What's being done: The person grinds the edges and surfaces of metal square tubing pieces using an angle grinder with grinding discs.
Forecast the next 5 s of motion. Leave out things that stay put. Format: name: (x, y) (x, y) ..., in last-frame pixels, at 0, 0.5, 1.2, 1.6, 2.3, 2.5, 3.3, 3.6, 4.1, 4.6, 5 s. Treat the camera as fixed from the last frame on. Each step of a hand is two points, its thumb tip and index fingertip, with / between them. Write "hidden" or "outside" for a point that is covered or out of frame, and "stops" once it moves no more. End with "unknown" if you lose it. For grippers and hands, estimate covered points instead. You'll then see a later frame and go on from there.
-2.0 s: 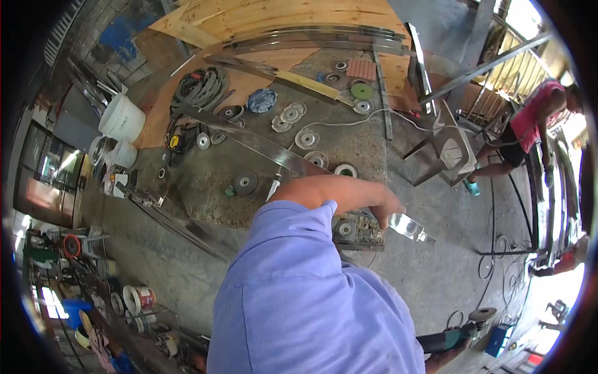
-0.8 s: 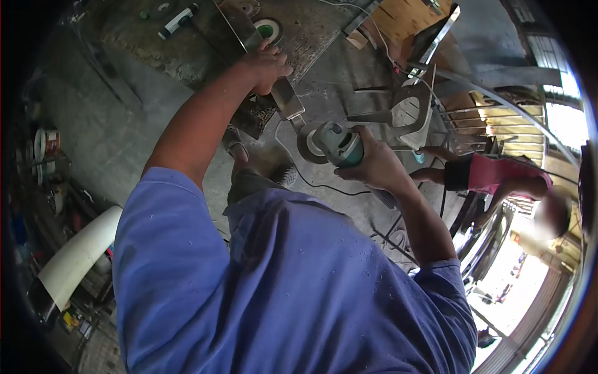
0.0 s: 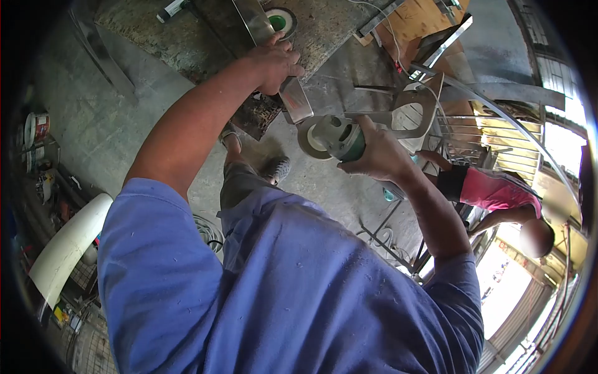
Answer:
green angle grinder: (344, 143) (340, 143) (344, 141) (349, 134) (344, 139) (340, 147) (385, 152) (385, 201) (377, 206) (354, 162) (325, 157)
shiny square steel tube: (264, 39) (264, 38) (263, 39) (263, 38) (263, 38) (263, 37) (256, 27) (263, 28) (248, 28) (251, 47) (253, 49)
left hand: (271, 78)/(295, 74) (271, 79)/(296, 74) (270, 80)/(296, 73) (270, 81)/(295, 74) (273, 81)/(296, 73) (272, 80)/(296, 73) (272, 77)/(293, 72) (287, 74)/(271, 48) (267, 62)/(262, 65) (272, 65)/(265, 61) (272, 66)/(264, 55)
right hand: (344, 169)/(353, 123) (343, 169)/(349, 124) (347, 168)/(352, 120) (349, 159)/(357, 116) (346, 165)/(352, 117) (342, 172)/(351, 126) (376, 171)/(399, 142) (381, 197)/(391, 187) (368, 210)/(384, 194) (345, 188)/(363, 141) (328, 185)/(338, 135)

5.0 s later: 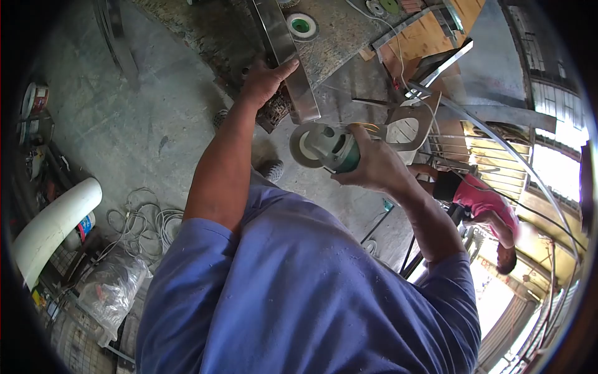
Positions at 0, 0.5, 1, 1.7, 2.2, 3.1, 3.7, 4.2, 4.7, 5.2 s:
green angle grinder: (339, 151) (341, 149) (363, 140) (352, 162) (350, 141) (396, 219) (392, 219) (325, 236) (253, 285) (196, 306)
shiny square steel tube: (280, 45) (280, 45) (278, 40) (261, 37) (264, 40) (268, 26) (286, 24) (281, 11) (272, 2) (286, 8)
left hand: (297, 63)/(288, 53) (299, 61)/(289, 53) (295, 63)/(287, 55) (274, 43)/(286, 53) (270, 46)/(281, 53) (311, 73)/(286, 49) (313, 134)/(326, 114) (247, 138)/(241, 128) (280, 89)/(311, 77) (316, 77)/(320, 72)
right hand: (341, 178)/(352, 133) (347, 176)/(352, 128) (360, 164)/(374, 125) (349, 186)/(364, 146) (347, 165)/(355, 123) (403, 215)/(399, 204) (409, 225)/(395, 202) (347, 253)/(339, 221) (266, 308)/(278, 272) (200, 331)/(216, 303)

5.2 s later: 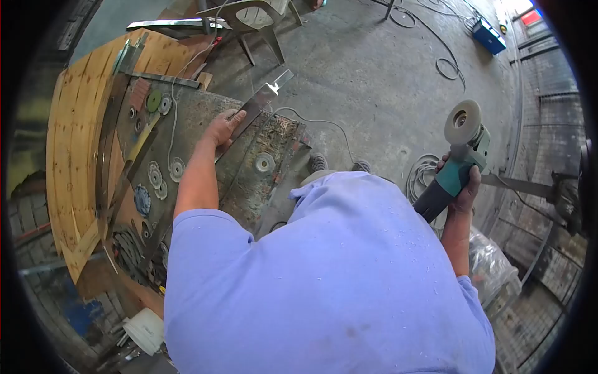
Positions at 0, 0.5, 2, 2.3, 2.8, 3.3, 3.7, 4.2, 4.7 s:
green angle grinder: (456, 168) (419, 162) (289, 110) (289, 103) (287, 111) (277, 98) (316, 125) (293, 113) (280, 100)
left hand: (244, 114)/(240, 112) (242, 110)/(240, 114) (242, 113)/(237, 117) (241, 112)/(237, 116) (242, 112)/(238, 116) (242, 114)/(238, 117) (252, 131)/(237, 118) (255, 139)/(240, 121) (254, 140)/(240, 123)
right hand: (477, 167)/(453, 148) (438, 157)/(417, 140) (276, 125)/(302, 94) (278, 120)/(303, 90) (278, 127)/(300, 95) (270, 118)/(294, 88) (300, 139)/(332, 112) (285, 134)/(308, 99) (275, 119)/(289, 85)

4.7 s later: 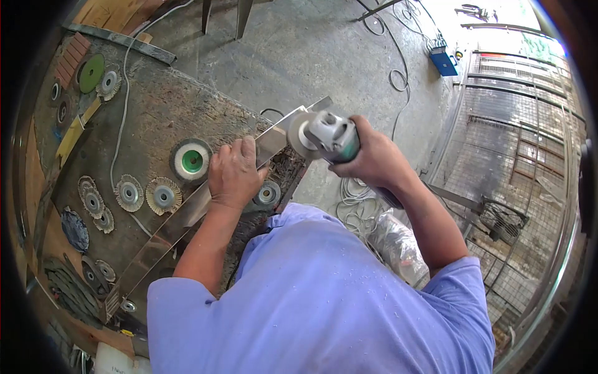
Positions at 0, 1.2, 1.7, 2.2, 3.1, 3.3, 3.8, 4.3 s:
green angle grinder: (338, 141) (362, 157) (377, 181) (339, 135) (327, 119) (348, 140) (369, 164) (343, 134)
left hand: (263, 166)/(249, 142) (262, 167)/(247, 143) (261, 162)/(252, 131) (262, 159)/(248, 136) (262, 161)/(248, 136) (262, 161)/(247, 138) (265, 161)/(254, 124) (263, 152)/(249, 123)
right hand: (336, 168)/(348, 122) (359, 181)/(376, 145) (368, 201)/(388, 165) (336, 163)/(353, 121) (335, 151)/(344, 109) (351, 168)/(361, 126) (362, 187)/(380, 147) (342, 161)/(357, 116)

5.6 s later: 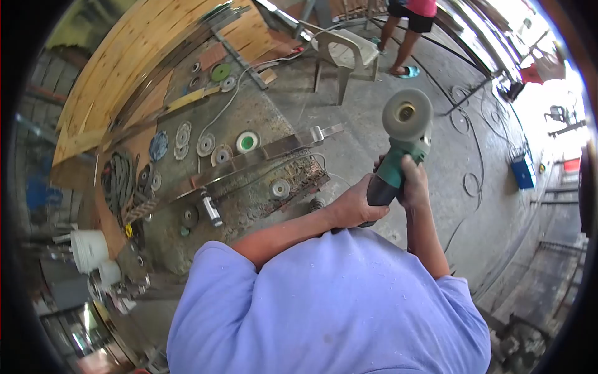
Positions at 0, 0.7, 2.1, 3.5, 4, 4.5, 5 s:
green angle grinder: (400, 155) (389, 166) (287, 104) (275, 288) (236, 332) (247, 330) (248, 336)
shiny square steel tube: (234, 165) (194, 186) (153, 128) stops
shiny square steel tube: hidden hidden (142, 279) (169, 295) (173, 294) (172, 296) (177, 284)
left hand: (387, 211)/(382, 184) (215, 187)/(213, 168) (162, 138)/(160, 136) (162, 285)/(157, 284) (144, 279)/(144, 280) (153, 283)/(147, 285) (180, 277)/(179, 277)
right hand: (406, 154)/(391, 147) (397, 163)/(388, 139) (285, 97)/(285, 96) (282, 300)/(265, 265) (237, 346)/(232, 312) (249, 345)/(244, 310) (242, 348)/(248, 315)

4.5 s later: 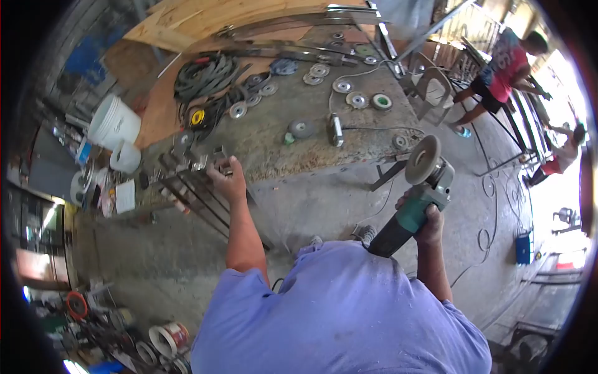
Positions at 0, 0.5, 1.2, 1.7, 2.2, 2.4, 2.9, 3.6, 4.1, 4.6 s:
green angle grinder: (416, 206) (428, 203) (446, 173) (429, 150) (388, 120) (377, 114) (405, 120) (452, 174) (449, 187) (435, 179)
shiny square steel tube: (238, 192) (249, 184) (327, 163) (326, 162) (329, 158) (331, 156) (330, 146) (346, 143) (340, 166) (345, 175)
left hand: (235, 158)/(217, 159) (264, 175)/(259, 176) (323, 171)/(326, 153) (323, 172)/(321, 168) (333, 168)/(325, 154) (334, 167)/(324, 153) (330, 146)/(318, 136) (340, 128)/(322, 120) (336, 149)/(324, 139) (345, 181)/(339, 163)
right hand: (433, 209)/(413, 187) (435, 205)/(425, 185) (442, 175)/(450, 155) (425, 159)/(429, 133) (403, 136)/(385, 103) (393, 127)/(372, 96) (407, 135)/(404, 106) (466, 167)/(449, 161) (462, 186)/(445, 174) (450, 174)/(430, 168)

